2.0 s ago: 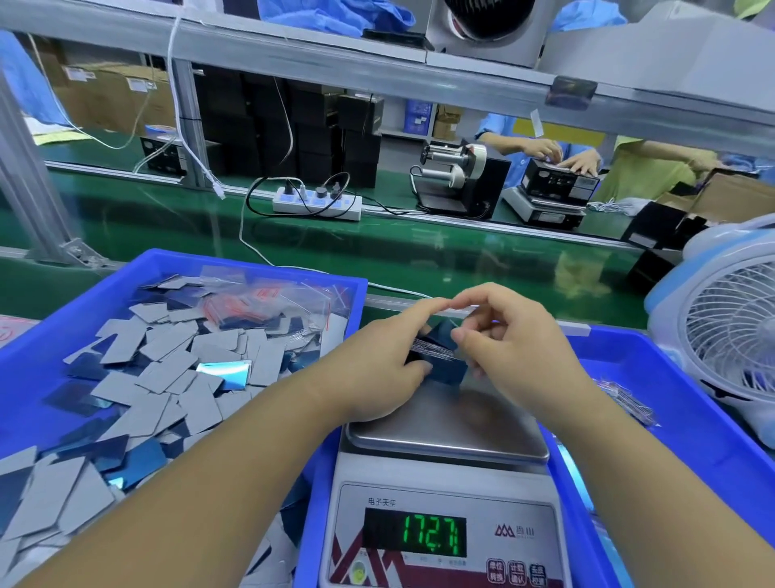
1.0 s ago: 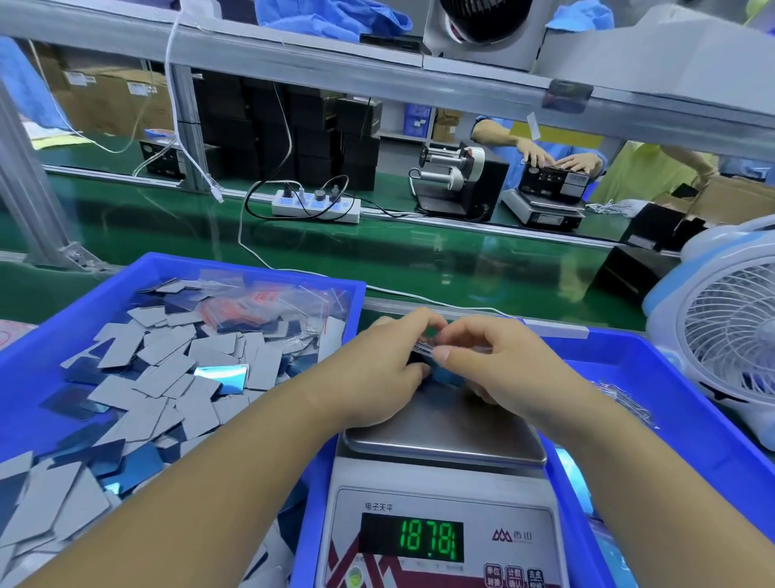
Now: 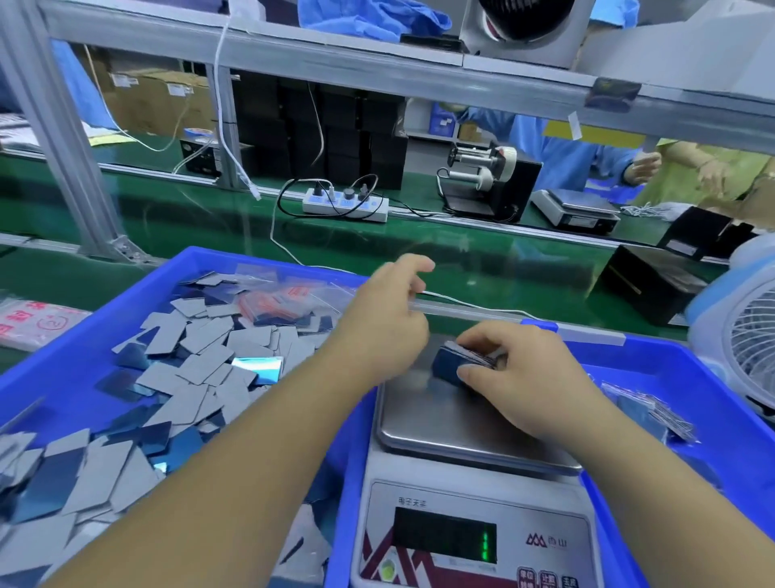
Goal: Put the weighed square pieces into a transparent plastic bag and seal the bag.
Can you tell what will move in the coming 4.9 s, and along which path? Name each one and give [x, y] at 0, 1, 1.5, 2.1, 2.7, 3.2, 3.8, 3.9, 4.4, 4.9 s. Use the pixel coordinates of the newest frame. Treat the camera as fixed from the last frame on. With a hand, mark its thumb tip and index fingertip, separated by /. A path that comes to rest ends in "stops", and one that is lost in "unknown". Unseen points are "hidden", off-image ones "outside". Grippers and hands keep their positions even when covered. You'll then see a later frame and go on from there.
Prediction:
stack of blue square pieces: [460, 365] [457, 369] [472, 325] [486, 315] [485, 315] [485, 318] [487, 318] [480, 323] [494, 301] [466, 331]
small transparent zip bag: hidden hidden [433, 335] [451, 330] [450, 334] [456, 339] [459, 349] [456, 353] [441, 279] [411, 268]
left hand: [402, 316]/[432, 267] [336, 273]/[352, 272] [438, 295]/[444, 285] [449, 337]/[455, 302] [452, 327]/[456, 315] [440, 328]/[441, 332] [424, 343]/[455, 336] [427, 345]/[442, 360] [457, 323]/[428, 342] [442, 302]/[449, 297]
right hand: [459, 367]/[451, 357] [457, 370]/[447, 365] [470, 336]/[457, 326] [484, 322]/[471, 313] [486, 323]/[475, 309] [484, 325]/[477, 309] [485, 327]/[479, 307] [481, 335]/[468, 310] [494, 314]/[492, 287] [461, 337]/[458, 316]

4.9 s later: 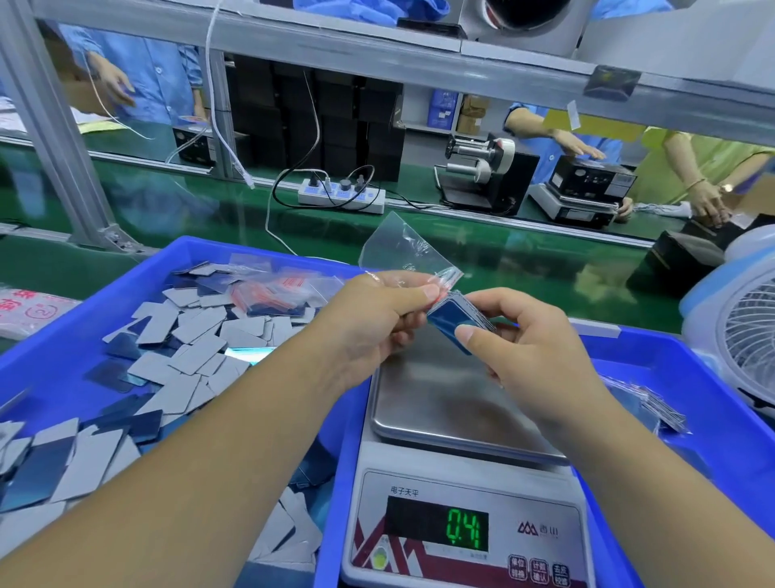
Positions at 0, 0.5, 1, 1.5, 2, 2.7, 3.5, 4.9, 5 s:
stack of blue square pieces: [460, 321] [461, 318] [465, 314] [481, 303] [485, 300] [466, 319] [496, 298] [466, 315] [466, 315]
small transparent zip bag: [406, 257] [390, 259] [403, 262] [399, 264] [416, 274] [411, 260] [416, 261] [427, 247] [432, 247]
left hand: [437, 292]/[444, 287] [432, 262]/[414, 281] [442, 279]/[425, 306] [440, 255]/[446, 285] [459, 284]/[465, 302] [467, 309]/[461, 295] [463, 282]/[472, 296] [466, 295]/[475, 292] [469, 300]/[475, 293]
right hand: [456, 327]/[452, 305] [456, 325]/[451, 306] [467, 325]/[458, 303] [481, 311]/[472, 291] [477, 307]/[474, 284] [470, 328]/[471, 313] [500, 307]/[495, 291] [459, 324]/[470, 307] [467, 324]/[469, 306]

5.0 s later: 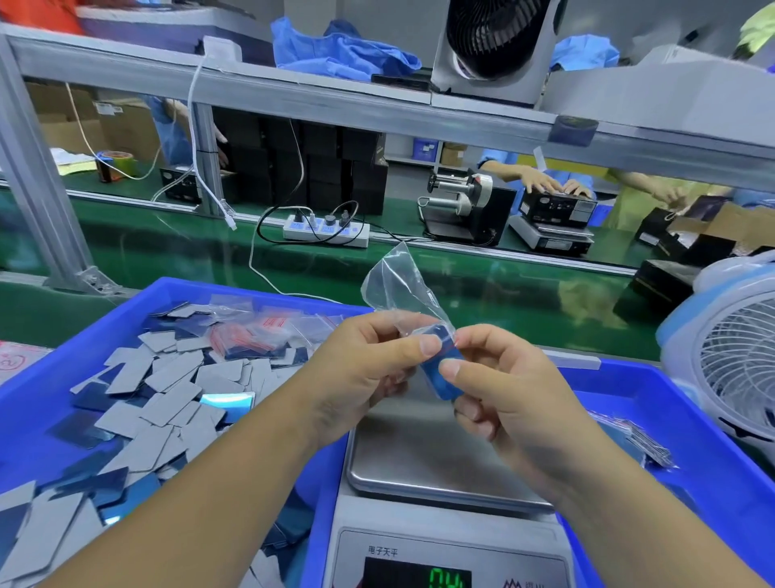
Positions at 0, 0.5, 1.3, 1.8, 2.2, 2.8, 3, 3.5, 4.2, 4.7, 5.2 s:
stack of blue square pieces: [441, 360] [429, 325] [450, 415] [442, 397] [433, 400] [450, 410] [452, 419] [447, 418] [443, 425] [497, 386] hidden
small transparent zip bag: [404, 293] [386, 290] [446, 403] [440, 384] [431, 389] [447, 400] [446, 410] [443, 412] [440, 413] [490, 383] hidden
left hand: [441, 347]/[449, 338] [430, 330]/[434, 328] [450, 387]/[464, 362] [435, 364]/[430, 360] [434, 358]/[434, 361] [430, 372]/[432, 373] [432, 376]/[426, 379] [398, 346]/[404, 357] [402, 338]/[396, 364] [430, 359]/[423, 384] [412, 340]/[409, 365]
right hand: [440, 370]/[444, 352] [443, 354]/[454, 355] [435, 371]/[436, 367] [460, 357]/[474, 336] [446, 364]/[463, 348] [457, 373]/[497, 354] [460, 375]/[502, 357] [458, 370]/[461, 376] [419, 395]/[449, 391] [487, 397]/[505, 390] [559, 388]/[569, 397]

